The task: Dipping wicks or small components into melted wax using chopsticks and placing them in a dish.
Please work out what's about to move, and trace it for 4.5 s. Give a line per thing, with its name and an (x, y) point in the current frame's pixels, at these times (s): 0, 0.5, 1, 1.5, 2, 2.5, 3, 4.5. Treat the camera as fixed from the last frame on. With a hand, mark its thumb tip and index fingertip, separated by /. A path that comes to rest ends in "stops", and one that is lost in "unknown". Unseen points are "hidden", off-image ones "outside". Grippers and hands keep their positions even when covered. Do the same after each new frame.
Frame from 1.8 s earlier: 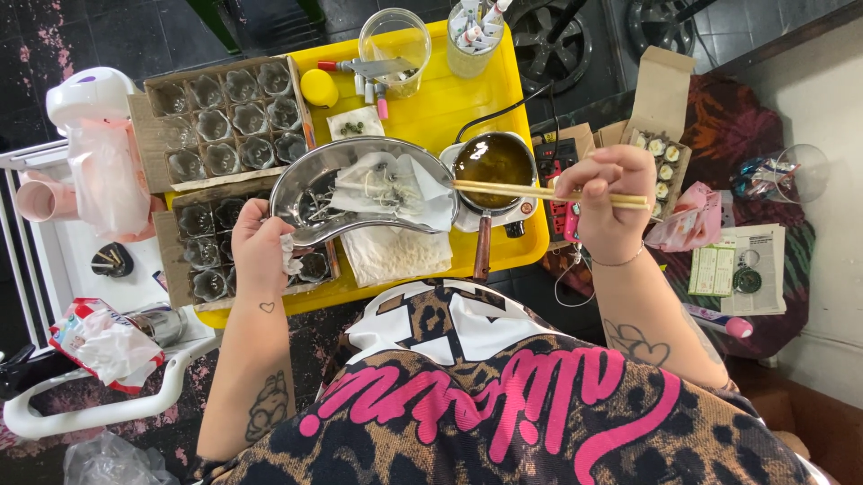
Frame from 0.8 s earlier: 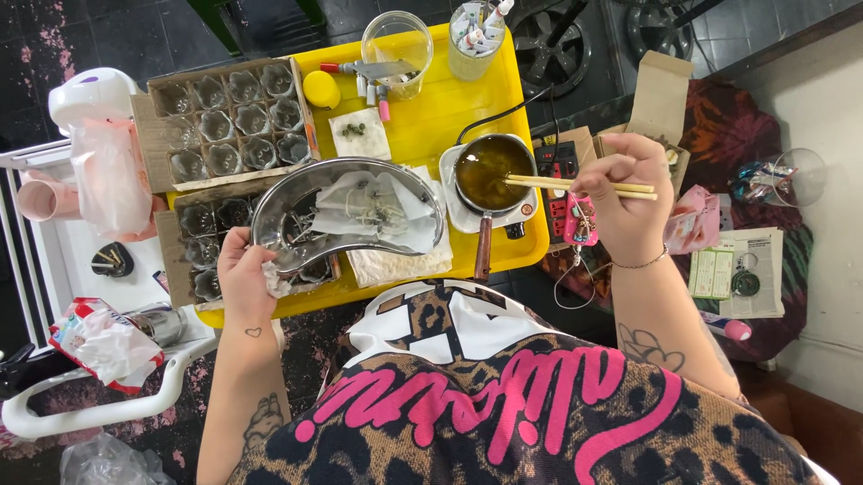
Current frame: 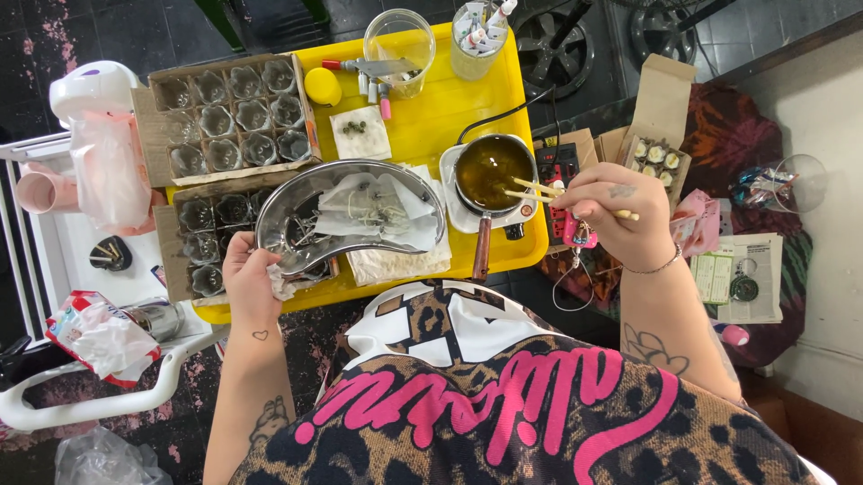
steel kidney dish: (348, 209) (351, 209) (354, 208) (365, 208) (378, 208) (378, 206) (377, 203) (362, 208)
pair of wooden chopsticks: (573, 202) (564, 188) (568, 187) (564, 178) (563, 175) (563, 174) (564, 175) (571, 190)
crumpled white tissue: (280, 283) (283, 282) (287, 280) (295, 277) (307, 272) (305, 271) (302, 265) (293, 277)
left hand: (272, 253)/(264, 243) (275, 253)/(266, 244) (278, 251)/(271, 243) (290, 247)/(282, 237) (303, 241)/(298, 229) (304, 240)/(299, 227) (301, 233)/(299, 220) (288, 247)/(282, 236)
right hand: (567, 205)/(562, 199) (589, 172)/(577, 169) (631, 146)/(609, 155) (645, 132)/(620, 141) (644, 128)/(618, 137) (647, 127)/(616, 136) (647, 126)/(619, 137) (598, 181)/(579, 174)

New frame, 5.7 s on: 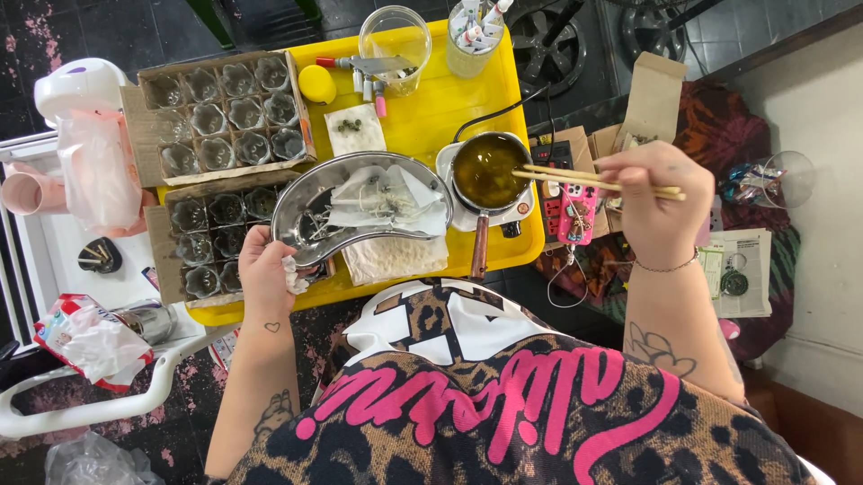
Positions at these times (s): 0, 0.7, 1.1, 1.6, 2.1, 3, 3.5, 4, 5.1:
pair of wooden chopsticks: (599, 182) (587, 191) (594, 177) (593, 195) (573, 178) (569, 184) (559, 184) (566, 188) (586, 172)
right hand: (621, 162)/(607, 167) (615, 178)/(601, 163) (682, 148)/(654, 149) (618, 211)/(595, 188) (611, 156)/(587, 153) (617, 149)/(584, 159) (635, 150)/(616, 152) (614, 164)/(583, 171) (679, 155)/(658, 154)

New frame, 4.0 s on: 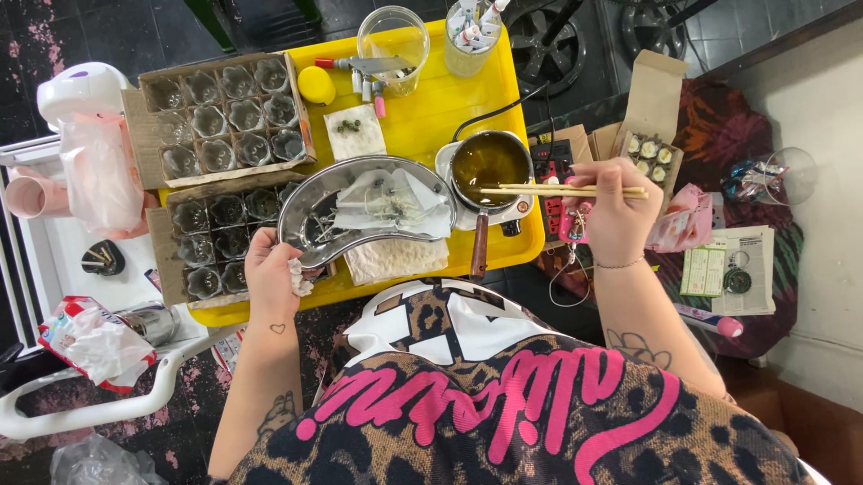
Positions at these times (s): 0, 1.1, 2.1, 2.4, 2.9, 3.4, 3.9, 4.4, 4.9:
pair of wooden chopsticks: (565, 190) (585, 173) (575, 178) (580, 174) (585, 175) (529, 181) (502, 204) (496, 213) (515, 218)
small wick with metal tab: hidden (483, 155) (474, 173) (478, 168) (481, 169) (420, 189) hidden hidden hidden
right hand: (613, 166)/(581, 173) (677, 156)/(657, 155) (663, 148)/(646, 147) (670, 148)/(653, 147) (675, 150)/(657, 150) (618, 137)/(599, 138) (544, 164)/(521, 162) (559, 197)/(520, 189) (573, 196)/(536, 201)

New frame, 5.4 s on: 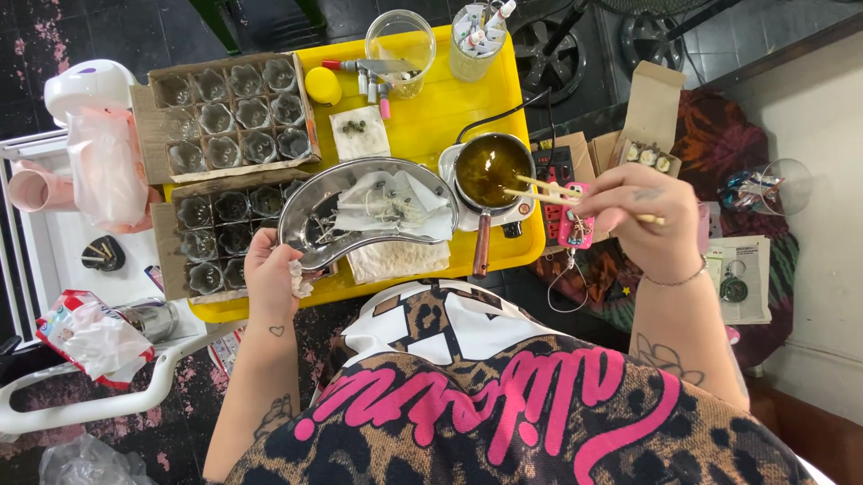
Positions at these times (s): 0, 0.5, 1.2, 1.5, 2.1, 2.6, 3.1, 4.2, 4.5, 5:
pair of wooden chopsticks: (585, 202) (545, 202) (557, 194) (562, 185) (598, 183) (589, 188) (588, 197) (568, 187) (572, 186) (588, 176)
right hand: (588, 213)/(584, 201) (541, 211)/(539, 196) (560, 201)/(555, 193) (598, 161)/(584, 161) (652, 157)/(629, 155) (622, 207)/(600, 176) (607, 180)/(592, 172) (618, 147)/(598, 155) (641, 143)/(616, 153) (683, 143)/(656, 149)

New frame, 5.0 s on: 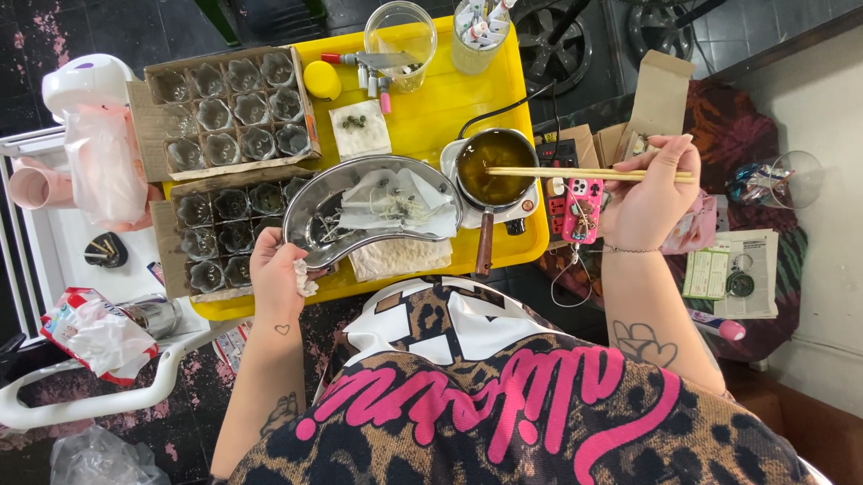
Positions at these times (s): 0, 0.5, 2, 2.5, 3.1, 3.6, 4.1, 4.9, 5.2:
pair of wooden chopsticks: (589, 174) (569, 176) (597, 169) (523, 207) (593, 194) (564, 226) (575, 194) (586, 193) (584, 194)
small wick with metal tab: (485, 167) (482, 182) (485, 160) (414, 221) hidden hidden hidden hidden hidden
right hand: (687, 140)/(659, 145) (605, 139)/(580, 144) (691, 131)/(673, 129) (591, 156)/(575, 151) (646, 192)/(620, 172) (546, 254)/(534, 230) (637, 163)/(621, 163) (645, 168)/(630, 158) (643, 168)/(632, 157)

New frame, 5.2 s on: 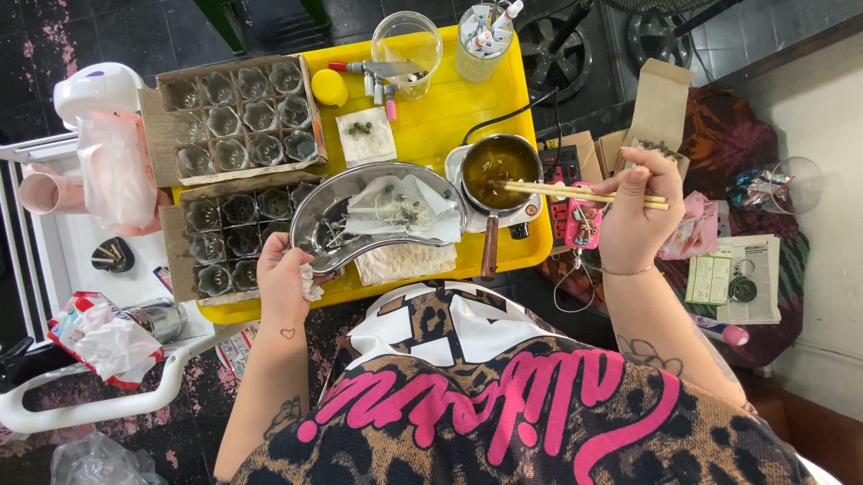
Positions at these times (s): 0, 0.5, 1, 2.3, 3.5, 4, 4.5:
pair of wooden chopsticks: (585, 194) (590, 192) (561, 204) (583, 178) (598, 173) (593, 195) (584, 200)
right hand: (644, 168)/(632, 157) (633, 174)/(628, 161) (585, 182)/(580, 174) (613, 146)/(607, 138) (634, 142)/(629, 134) (597, 202)/(589, 179) (578, 210)/(572, 184)

